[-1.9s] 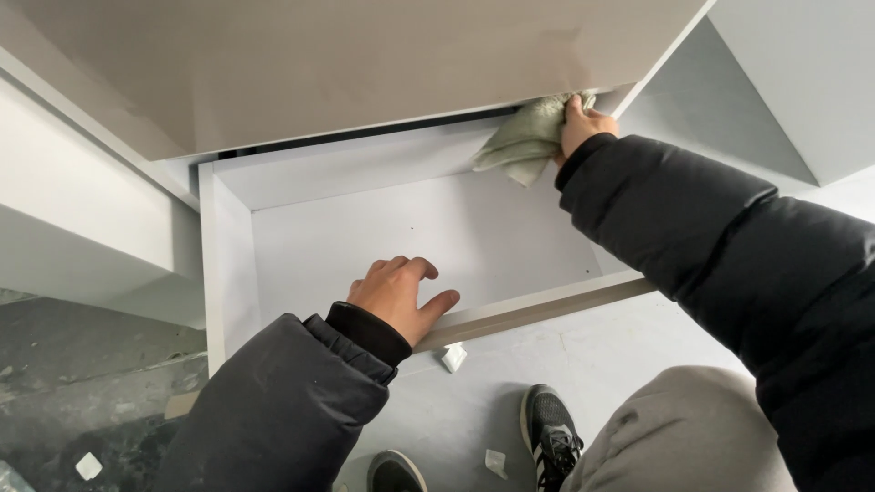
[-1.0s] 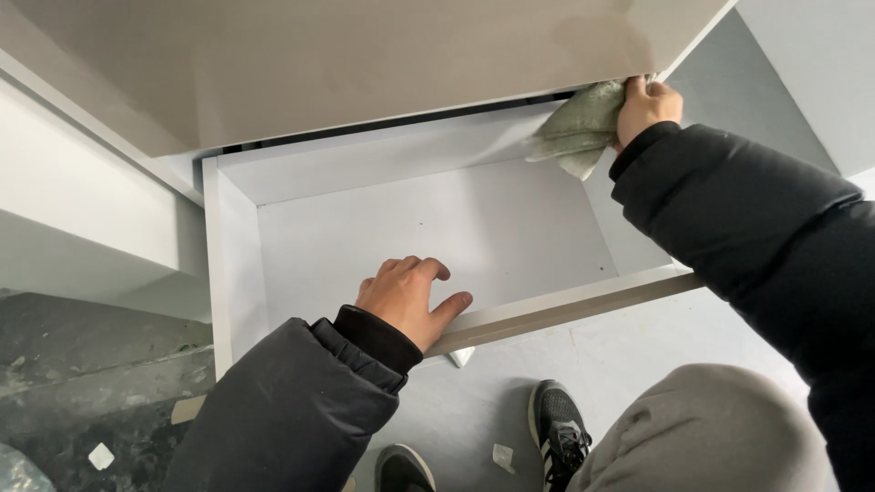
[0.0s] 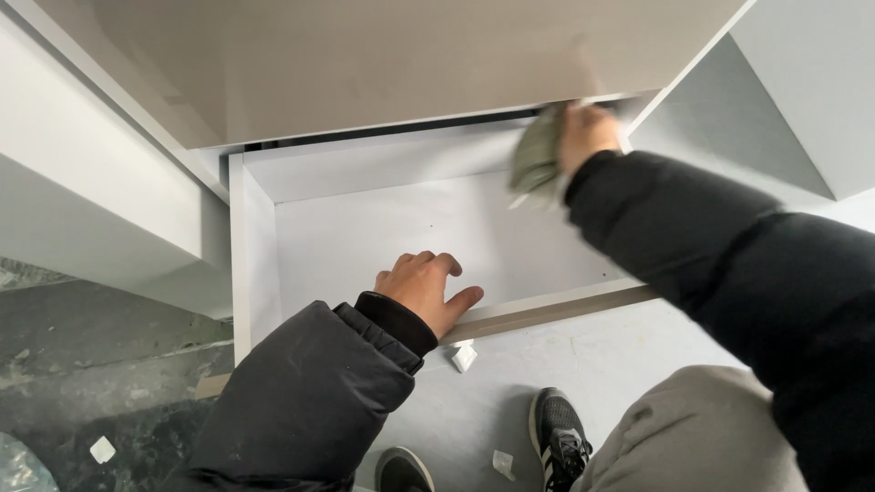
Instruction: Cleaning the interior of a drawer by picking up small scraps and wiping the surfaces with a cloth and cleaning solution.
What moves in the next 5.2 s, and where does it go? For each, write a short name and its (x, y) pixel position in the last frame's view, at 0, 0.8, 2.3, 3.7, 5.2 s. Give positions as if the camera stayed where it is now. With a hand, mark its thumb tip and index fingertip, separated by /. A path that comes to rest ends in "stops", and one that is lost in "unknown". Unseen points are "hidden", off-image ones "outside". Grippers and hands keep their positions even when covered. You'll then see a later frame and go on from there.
green cleaning cloth: (537, 154) (462, 159) (482, 165) (402, 126) (527, 92)
left hand: (478, 289)/(455, 275) (476, 291)/(454, 274) (480, 287)/(459, 275) (487, 282)/(454, 303) (490, 279)/(459, 311)
right hand: (568, 108)/(567, 124) (517, 111)/(513, 125) (506, 125)/(509, 136) (409, 121)/(417, 121) (430, 109)/(436, 117)

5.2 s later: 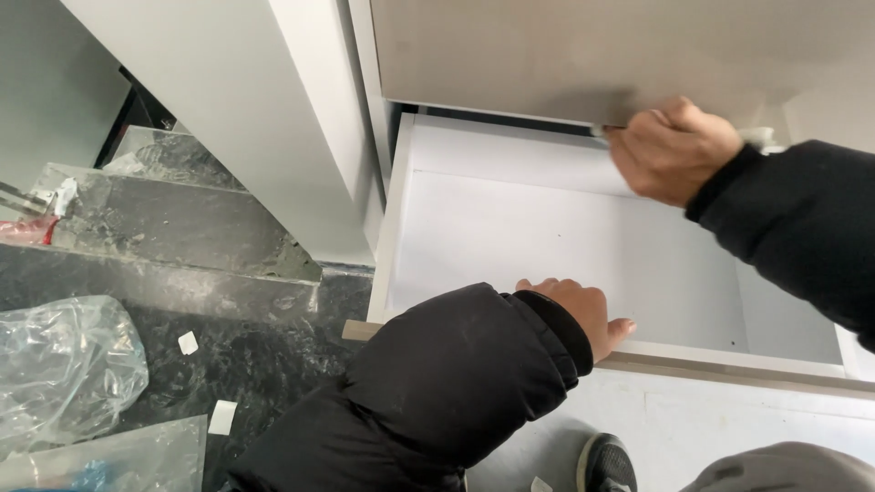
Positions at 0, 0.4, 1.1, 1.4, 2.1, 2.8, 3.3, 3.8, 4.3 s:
green cleaning cloth: (755, 138) (545, 107) (544, 108) (513, 109) (481, 194) (513, 127) (413, 109) (592, 138) (609, 138)
left hand: (635, 320)/(582, 339) (635, 321)/(580, 346) (634, 319)/(592, 312) (637, 318)/(596, 314) (642, 319)/(594, 327) (644, 320)/(602, 304) (640, 318)/(595, 312) (637, 322)/(588, 319) (635, 320)/(582, 327)
right hand: (629, 127)/(626, 136) (444, 112)/(462, 126) (442, 115)/(461, 126) (412, 111)/(433, 118) (408, 110)/(420, 118) (413, 115)/(417, 117) (431, 113)/(420, 114) (479, 109)/(478, 111) (490, 119)/(485, 117)

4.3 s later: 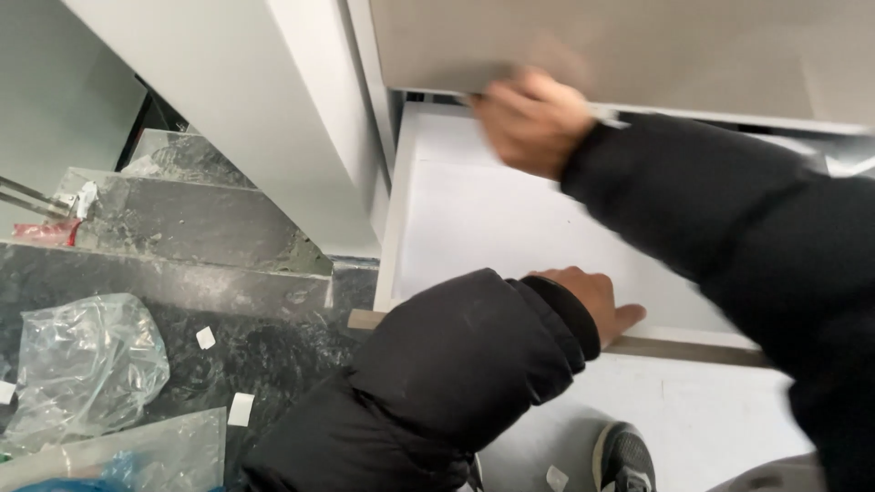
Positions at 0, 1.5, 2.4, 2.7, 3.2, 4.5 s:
green cleaning cloth: (611, 122) (673, 120) (713, 125) (692, 206) (689, 208) (588, 186)
left hand: (644, 308)/(590, 317) (626, 316)/(576, 326) (625, 317)/(575, 332) (625, 316)/(573, 331) (623, 317)/(574, 327) (634, 317)/(580, 326)
right hand: (489, 108)/(484, 106) (687, 138)/(664, 123) (702, 129)/(670, 116) (659, 122)/(634, 112) (653, 121)/(632, 112) (512, 111)/(497, 98)

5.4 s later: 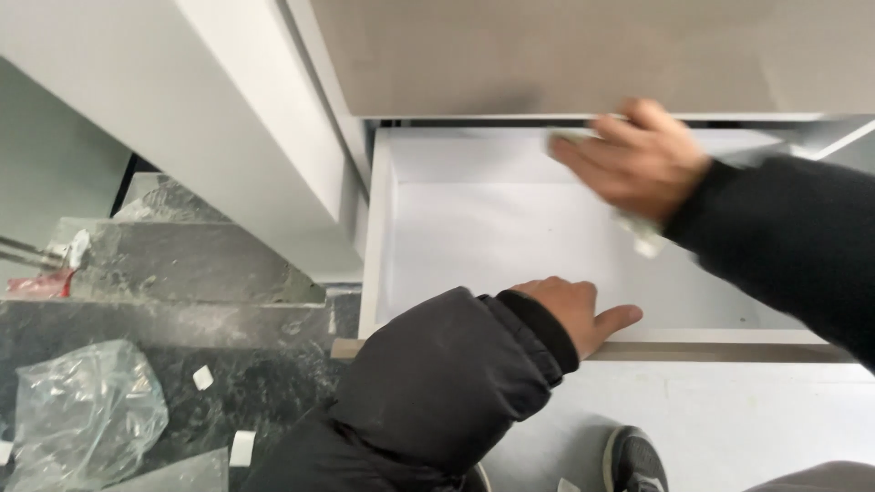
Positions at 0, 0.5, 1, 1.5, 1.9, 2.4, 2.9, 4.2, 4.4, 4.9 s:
green cleaning cloth: (637, 230) outside outside (714, 341) (508, 354) (503, 400) (499, 390) stops
white drawer with tall taupe front: (561, 235) (574, 228) (572, 176) (553, 171) stops
left hand: (641, 311)/(578, 321) (567, 343)/(616, 270) (558, 161)/(616, 64) (635, 305)/(617, 219) (517, 337)/(510, 334) (519, 380)/(498, 378) (519, 366)/(494, 370) (515, 373)/(485, 370) stops
right hand: (579, 145)/(563, 146) outside outside (718, 306)/(700, 281) (544, 272)/(545, 276) (535, 221)/(529, 228) (534, 223)/(527, 229) (527, 226)/(526, 231) (525, 227)/(519, 233) (535, 223)/(528, 225)

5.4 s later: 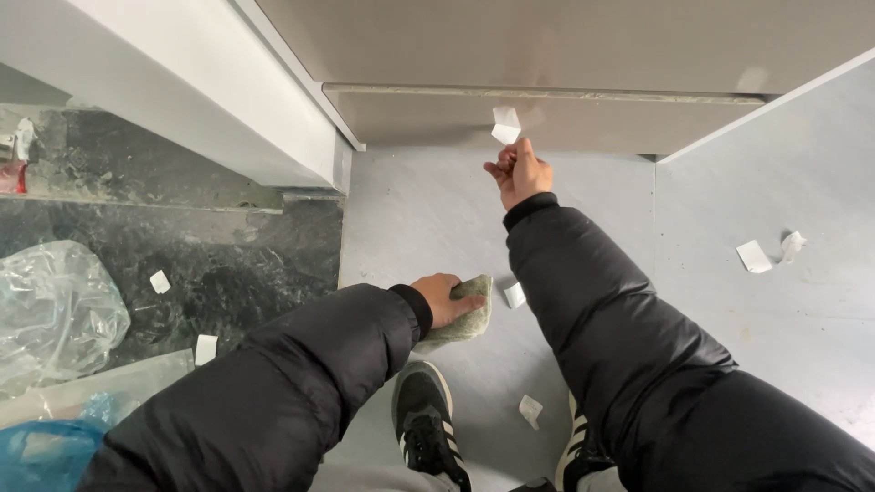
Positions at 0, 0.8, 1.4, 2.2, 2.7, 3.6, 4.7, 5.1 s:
small white sticker: (506, 131) (516, 145) (718, 251) (735, 275) (702, 250) (751, 251) (747, 231) (749, 269)
left hand: (486, 297)/(458, 285) (485, 295)/(460, 290) (503, 297)/(473, 299) (492, 293)/(465, 287) (488, 292)/(460, 281) (491, 293)/(465, 293) stops
right hand: (510, 142)/(511, 153) (515, 157)/(506, 175) (728, 241)/(720, 248) (736, 262)/(721, 275) (705, 263)/(701, 250) (738, 257)/(756, 261) (781, 255)/(757, 249) (788, 226)/(792, 242)

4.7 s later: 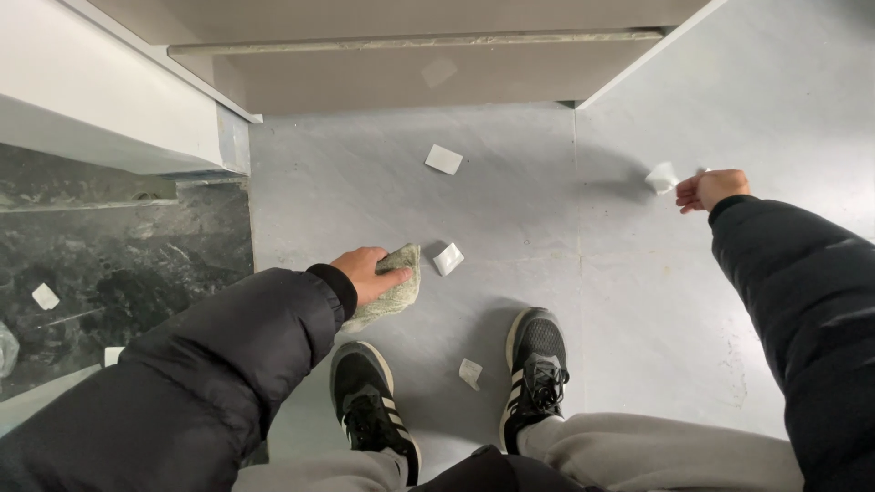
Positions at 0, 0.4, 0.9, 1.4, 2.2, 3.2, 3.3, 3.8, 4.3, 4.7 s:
green cleaning cloth: (391, 286) (396, 286) (401, 287) (402, 287) (482, 367) (281, 365) (269, 407) (266, 446) (397, 349) (392, 370)
white drawer with taupe front: (417, 72) (417, 72) (417, 72) (413, 76) (419, 155) (375, 185) stops
small white sticker: (660, 178) (661, 219) stops
left hand: (410, 270)/(387, 269) (417, 271)/(393, 269) (420, 275)/(393, 276) (422, 276)/(398, 279) (479, 388)/(498, 333) (336, 431)/(268, 314) (327, 448)/(290, 371) (231, 463)/(227, 401) (364, 376)/(365, 348) (361, 361)/(378, 311)
right hand: (699, 195)/(677, 191) (703, 166)/(707, 181) (496, 123)/(496, 75) (466, 100)/(476, 37) (476, 248)/(481, 231) (314, 444)/(272, 374) (319, 454)/(283, 415) (311, 416)/(273, 422) (365, 342)/(332, 298) (475, 283)/(329, 309)

